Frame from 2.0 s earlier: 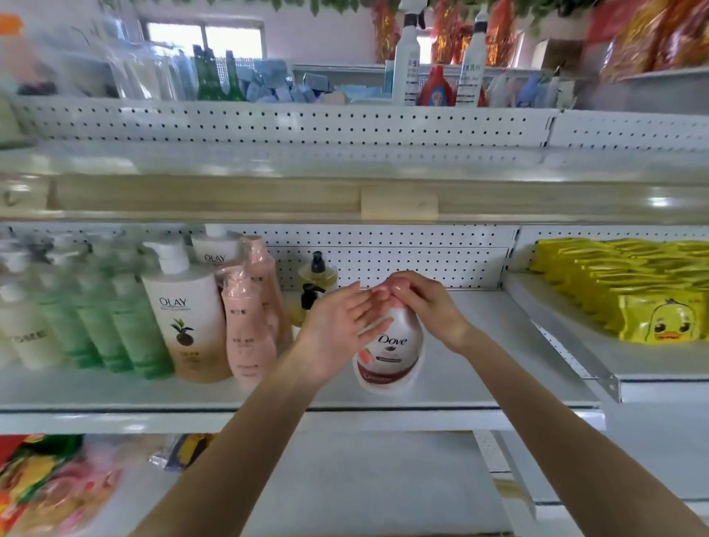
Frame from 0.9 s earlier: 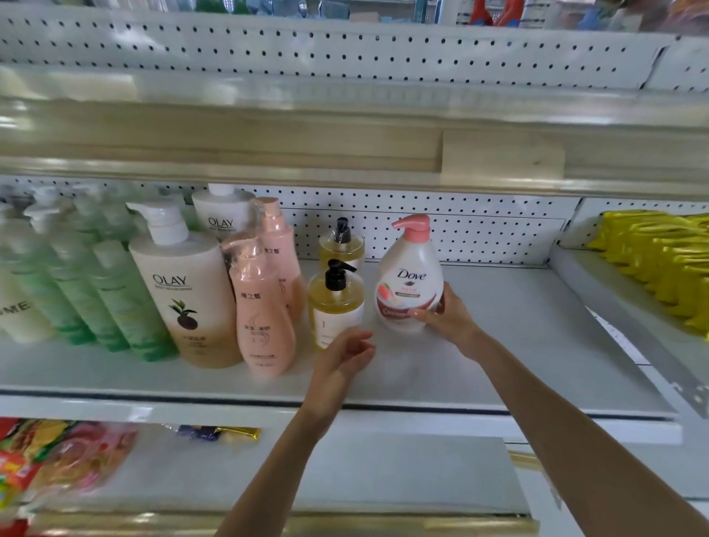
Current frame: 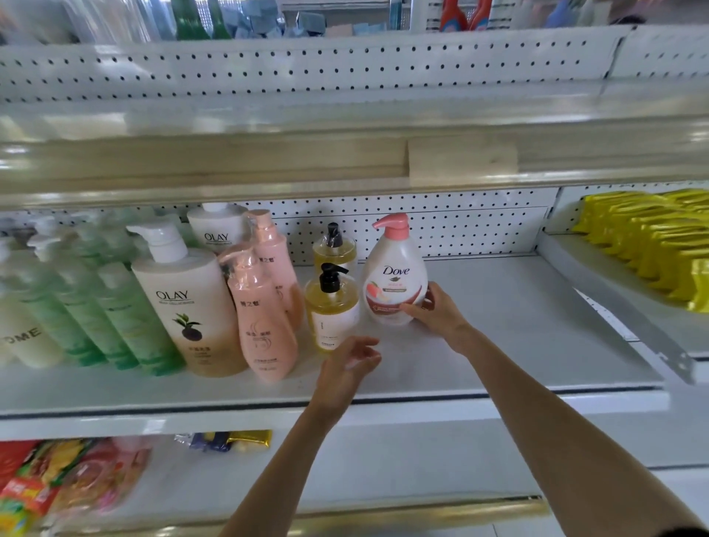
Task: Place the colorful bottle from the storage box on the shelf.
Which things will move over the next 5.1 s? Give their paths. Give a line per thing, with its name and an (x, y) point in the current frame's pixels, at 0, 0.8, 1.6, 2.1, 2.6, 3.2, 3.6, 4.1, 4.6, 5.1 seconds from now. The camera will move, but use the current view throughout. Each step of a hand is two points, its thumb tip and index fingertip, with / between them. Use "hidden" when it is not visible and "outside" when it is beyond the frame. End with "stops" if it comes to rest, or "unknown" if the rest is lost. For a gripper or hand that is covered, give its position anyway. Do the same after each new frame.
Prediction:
white Dove bottle with pink pump: (395, 276) hidden hidden hidden hidden (386, 260) stops
white Dove bottle with pink pump: hidden outside outside outside outside outside (447, 399) (411, 338) (405, 329) (403, 317)
left hand: (378, 357)/(379, 346) outside outside outside outside (459, 473)/(474, 463) (414, 311)/(442, 309) (376, 275)/(393, 270) (383, 300)/(384, 282) (389, 352)/(376, 322)
right hand: (400, 307)/(413, 285) outside outside outside outside (513, 488)/(500, 474) (473, 311)/(455, 302) (417, 266)/(408, 268) (401, 335)/(414, 287) (412, 350)/(425, 317)

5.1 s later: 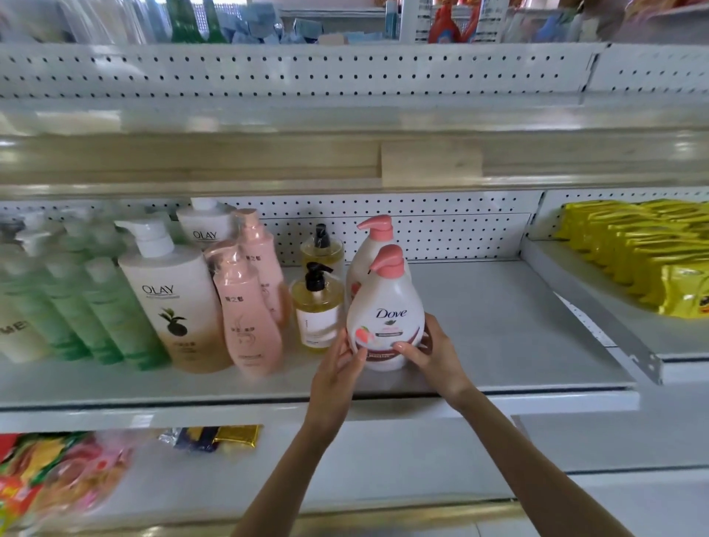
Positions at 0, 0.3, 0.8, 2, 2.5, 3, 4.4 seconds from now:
white Dove bottle with pink pump: (385, 316) (382, 313) (384, 315) hidden hidden hidden (371, 311)
left hand: (370, 348)/(358, 320) (366, 348)/(356, 316) (359, 352)/(353, 324) outside outside outside outside
right hand: (393, 347)/(407, 316) (385, 342)/(403, 311) (390, 346)/(402, 320) outside outside outside outside/(486, 536)

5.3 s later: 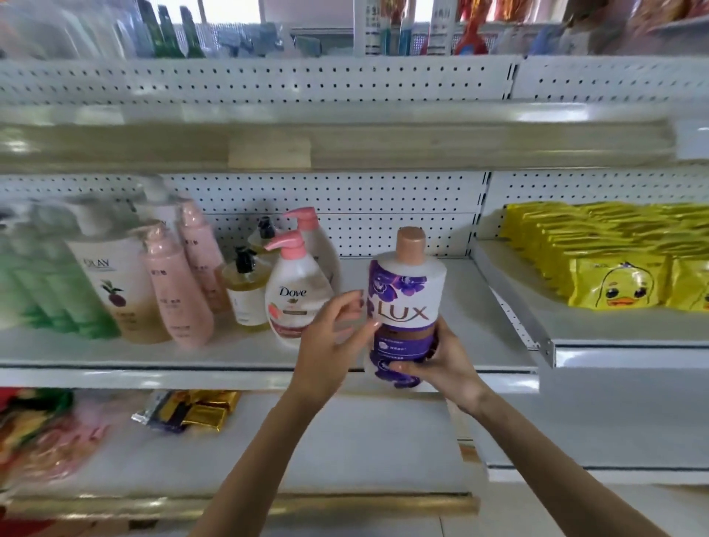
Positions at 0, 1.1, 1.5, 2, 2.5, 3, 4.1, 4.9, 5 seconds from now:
white and purple LUX bottle: (404, 310) (384, 270) (381, 266) (376, 275) stops
magenta LUX pump bottle: outside outside outside outside outside outside outside (417, 381) (441, 358)
left hand: (374, 320)/(366, 294) (318, 340)/(326, 337) (319, 339)/(325, 333) (344, 405)/(349, 398) outside outside outside (421, 414)/(402, 371) (451, 387)/(425, 345)
right hand: (390, 369)/(409, 319) (371, 314)/(388, 289) (366, 309)/(383, 284) (387, 378)/(400, 357) outside outside outside (394, 476)/(424, 411) (412, 438)/(441, 383)

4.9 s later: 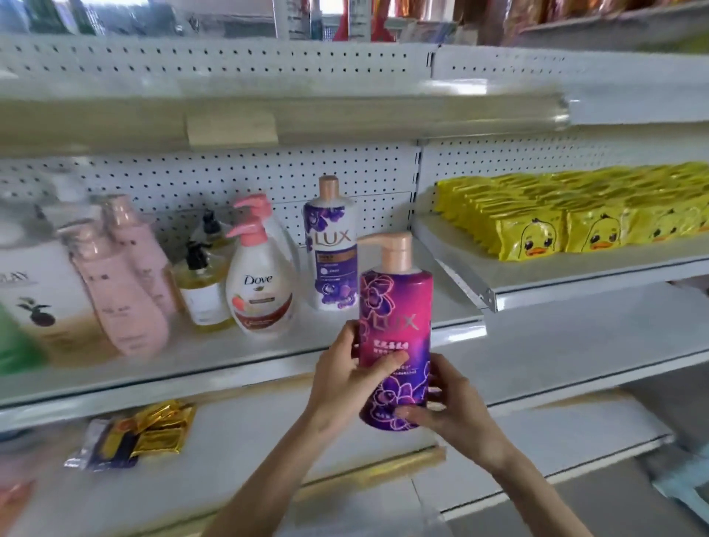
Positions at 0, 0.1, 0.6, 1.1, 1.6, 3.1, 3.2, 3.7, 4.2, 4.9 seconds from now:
magenta LUX pump bottle: (394, 338) (413, 313) (423, 267) (390, 253) (385, 245) hidden hidden hidden hidden (381, 249)
white SLEK bottle with gold pump: outside outside outside outside outside outside outside outside outside (424, 536)
left hand: (409, 358)/(382, 330) (429, 331)/(397, 304) (410, 286)/(393, 277) (366, 298)/(356, 291) (366, 295)/(350, 286) outside outside outside outside outside/(410, 523)
right hand: (392, 420)/(404, 362) (399, 386)/(414, 336) (416, 318)/(423, 283) (392, 298)/(398, 268) (385, 286)/(390, 262) outside outside outside outside (425, 482)/(439, 468)

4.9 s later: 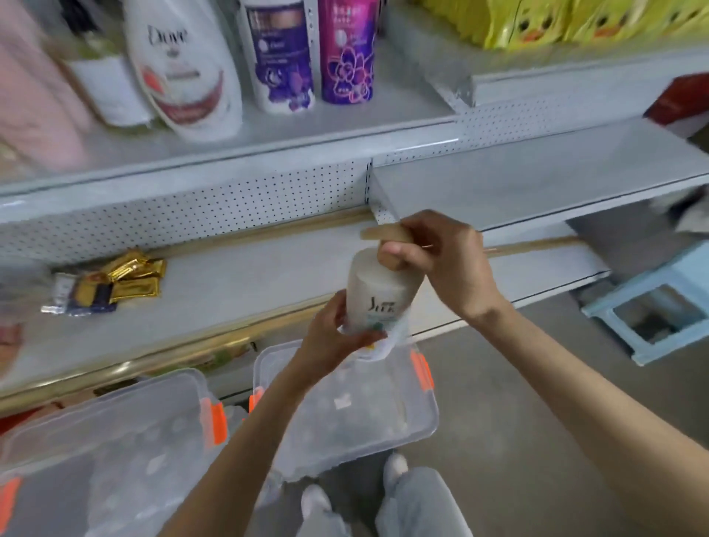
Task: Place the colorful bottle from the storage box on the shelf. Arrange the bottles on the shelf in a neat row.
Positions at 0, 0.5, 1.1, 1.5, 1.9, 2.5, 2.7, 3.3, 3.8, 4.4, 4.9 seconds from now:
white SLEK bottle with gold pump: (380, 299) (463, 114) (449, 20) (431, 6) (420, 4) (417, 8) (417, 8) (417, 8) hidden hidden hidden
left hand: (386, 334)/(370, 298) (461, 169)/(438, 129) (455, 57)/(427, 27) (418, 76)/(390, 55) (384, 82)/(358, 71) (383, 73)/(357, 66) (392, 62)/(362, 53) (95, 162)/(52, 139) outside unknown
right hand: (380, 245)/(395, 235) (492, 54)/outside outside outside outside (435, 16)/outside (450, 35)/outside (187, 124)/(189, 48) outside outside outside

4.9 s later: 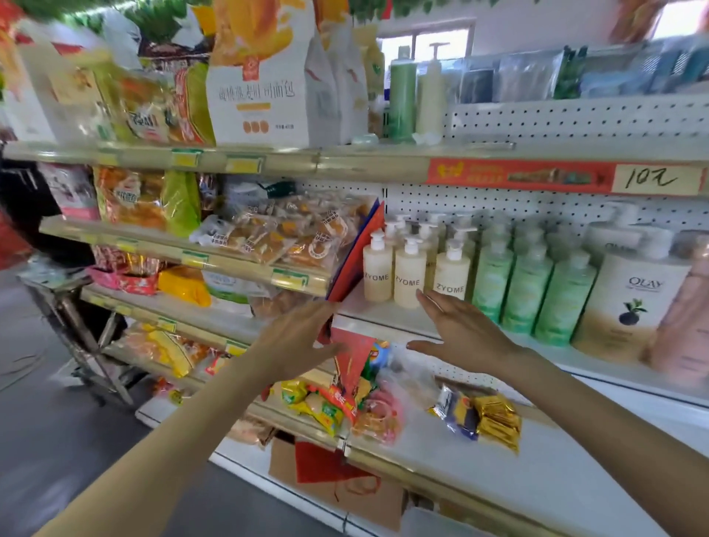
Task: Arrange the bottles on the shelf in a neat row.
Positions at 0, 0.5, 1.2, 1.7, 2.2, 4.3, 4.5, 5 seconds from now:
pale yellow ZYOME pump bottle: hidden hidden hidden hidden (378, 211) (397, 223) (397, 222) (386, 217)
left hand: (351, 341)/(345, 296) (328, 285)/(332, 252) (348, 258)/(363, 231) (364, 228)/(378, 207) (369, 221)/(379, 207) (367, 236)/(382, 227) stops
right hand: (406, 340)/(417, 284) (388, 279)/(404, 240) (376, 264)/(404, 233) (394, 228)/(415, 198) (387, 214)/(401, 192) (393, 213)/(398, 214) (394, 214)/(397, 214) (385, 216)/(389, 220)

